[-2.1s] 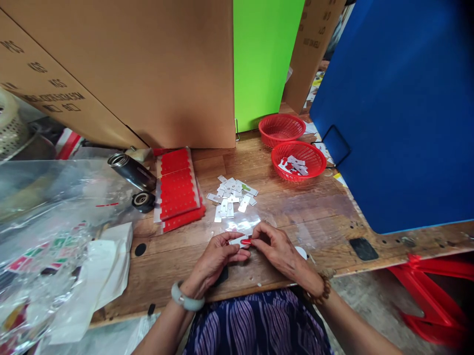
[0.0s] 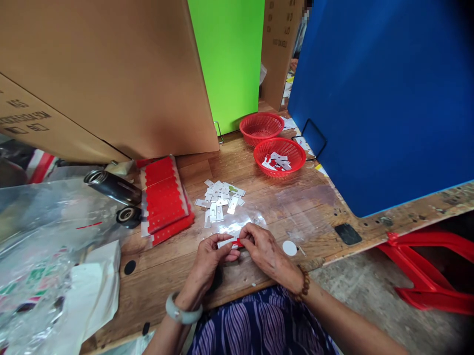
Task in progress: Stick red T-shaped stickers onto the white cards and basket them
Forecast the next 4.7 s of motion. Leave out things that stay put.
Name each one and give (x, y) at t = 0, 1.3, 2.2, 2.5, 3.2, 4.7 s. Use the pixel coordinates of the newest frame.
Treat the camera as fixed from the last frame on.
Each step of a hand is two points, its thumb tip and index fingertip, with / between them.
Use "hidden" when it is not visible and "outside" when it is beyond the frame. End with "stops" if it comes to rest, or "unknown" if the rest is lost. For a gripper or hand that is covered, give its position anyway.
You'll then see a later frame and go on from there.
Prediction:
white card: (228, 243) (230, 248) (236, 242) (270, 162) hidden hidden
white card: hidden hidden hidden hidden (201, 210) (219, 235)
left hand: (238, 243)/(231, 236) (240, 253)/(237, 245) (230, 234)/(233, 238) (200, 208)/(206, 204) (204, 207)/(204, 208) (222, 238)/(219, 230)
right hand: (245, 239)/(242, 243) (243, 253)/(236, 249) (244, 231)/(249, 239) (273, 171)/(271, 172) (228, 229)/(224, 232) (235, 233)/(239, 235)

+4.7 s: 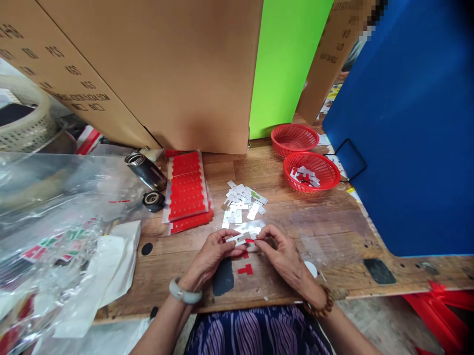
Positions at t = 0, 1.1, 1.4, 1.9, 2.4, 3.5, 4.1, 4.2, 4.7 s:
white card: (238, 239) (244, 248) (244, 248) (243, 247) (244, 248) (245, 250) (252, 240) (270, 210) hidden
red T-shaped sticker: (250, 241) (250, 249) (251, 248) (251, 249) (253, 251) (255, 254) (259, 240) (277, 212) hidden
left hand: (242, 242)/(238, 234) (252, 252)/(248, 243) (253, 247)/(248, 243) (254, 250)/(247, 243) (254, 252)/(247, 244) (257, 253)/(249, 247) (246, 233)/(244, 237) (235, 219)/(235, 223) (230, 204)/(227, 202)
right hand: (256, 240)/(260, 243) (258, 249)/(259, 251) (258, 248)/(259, 251) (260, 251)/(259, 254) (261, 248)/(259, 251) (258, 242)/(256, 251) (263, 237)/(264, 238) (280, 215)/(280, 214) (268, 234)/(266, 231)

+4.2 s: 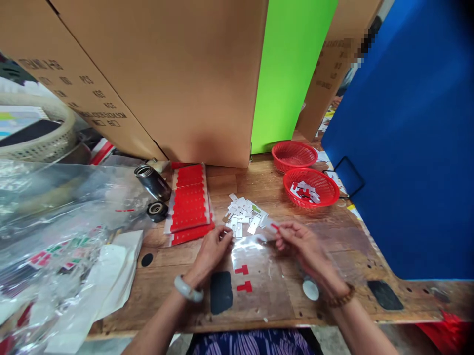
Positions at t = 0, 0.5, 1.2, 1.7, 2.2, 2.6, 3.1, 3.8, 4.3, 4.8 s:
white card: hidden hidden (234, 244) (238, 247) (238, 247) (240, 261) (243, 264) stops
red T-shaped sticker: (242, 270) (242, 270) (242, 270) (240, 270) (243, 278) (250, 262) (250, 266) stops
left hand: (235, 233)/(235, 236) (231, 216)/(228, 215) (238, 245)/(231, 241) (245, 251)/(238, 243) (244, 249)/(237, 244) (249, 270)/(244, 256) (252, 274)/(247, 259) stops
right hand: (279, 230)/(280, 229) (268, 249)/(266, 246) (250, 267)/(246, 272) (250, 269)/(244, 273) (251, 278)/(253, 284) (258, 261)/(260, 265) (258, 264)/(259, 268) stops

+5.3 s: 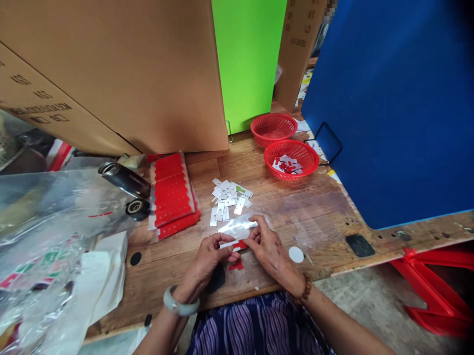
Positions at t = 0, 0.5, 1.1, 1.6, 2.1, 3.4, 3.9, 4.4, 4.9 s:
white card: hidden hidden (216, 201) (223, 228) (230, 234) (233, 244) stops
red T-shaped sticker: (236, 266) (236, 266) (236, 266) (236, 266) (235, 267) (239, 243) stops
left hand: (240, 247)/(233, 241) (236, 234)/(233, 236) (222, 209)/(218, 207) (228, 220)/(221, 223) (234, 232)/(232, 233) (235, 244)/(237, 238) (235, 243)/(238, 238) stops
right hand: (249, 238)/(247, 226) (244, 232)/(248, 239) (259, 217)/(258, 213) (244, 262)/(239, 268) (244, 262)/(239, 269) (246, 241)/(247, 244) stops

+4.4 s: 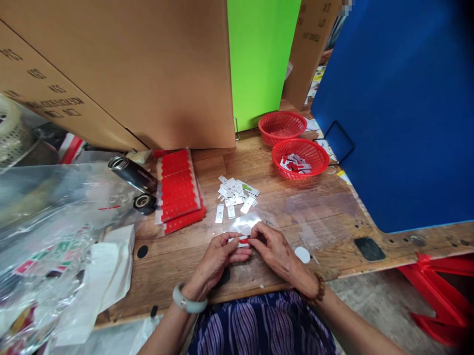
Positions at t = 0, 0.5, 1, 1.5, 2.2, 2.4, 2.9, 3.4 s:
white card: (239, 242) (240, 241) (238, 241) (237, 240) (236, 240) (235, 239) (228, 248) (235, 254)
red T-shaped sticker: (244, 241) (245, 240) (246, 241) (245, 240) (244, 239) (245, 238) (239, 246) (245, 252)
left hand: (243, 238)/(243, 237) (243, 238)/(244, 236) (248, 241)/(244, 236) (246, 239)/(241, 234) (248, 239)/(241, 235) (246, 239)/(239, 234) (237, 249)/(233, 241) (238, 252)/(236, 244)
right hand: (252, 239)/(253, 242) (253, 238)/(253, 241) (253, 239)/(253, 242) (253, 238)/(251, 240) (254, 240)/(247, 241) (257, 239)/(249, 238) (244, 234)/(245, 247) (245, 245)/(251, 245)

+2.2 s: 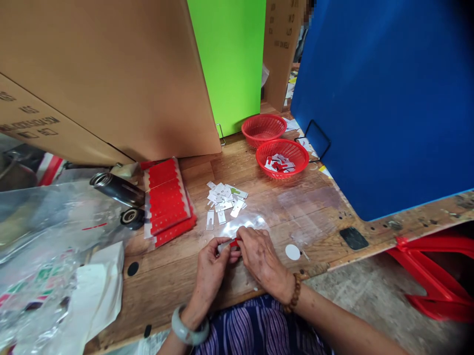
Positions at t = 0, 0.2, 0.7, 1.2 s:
white card: (226, 246) (225, 245) (218, 254) (225, 259)
red T-shaped sticker: (234, 244) (235, 242) (228, 252) (235, 257)
left hand: (237, 243)/(231, 240) (235, 243)/(229, 239) (226, 254)/(223, 247) (227, 257)/(227, 249)
right hand: (244, 243)/(237, 245) (246, 241)/(238, 241) (232, 238)/(234, 251) (233, 250)/(240, 248)

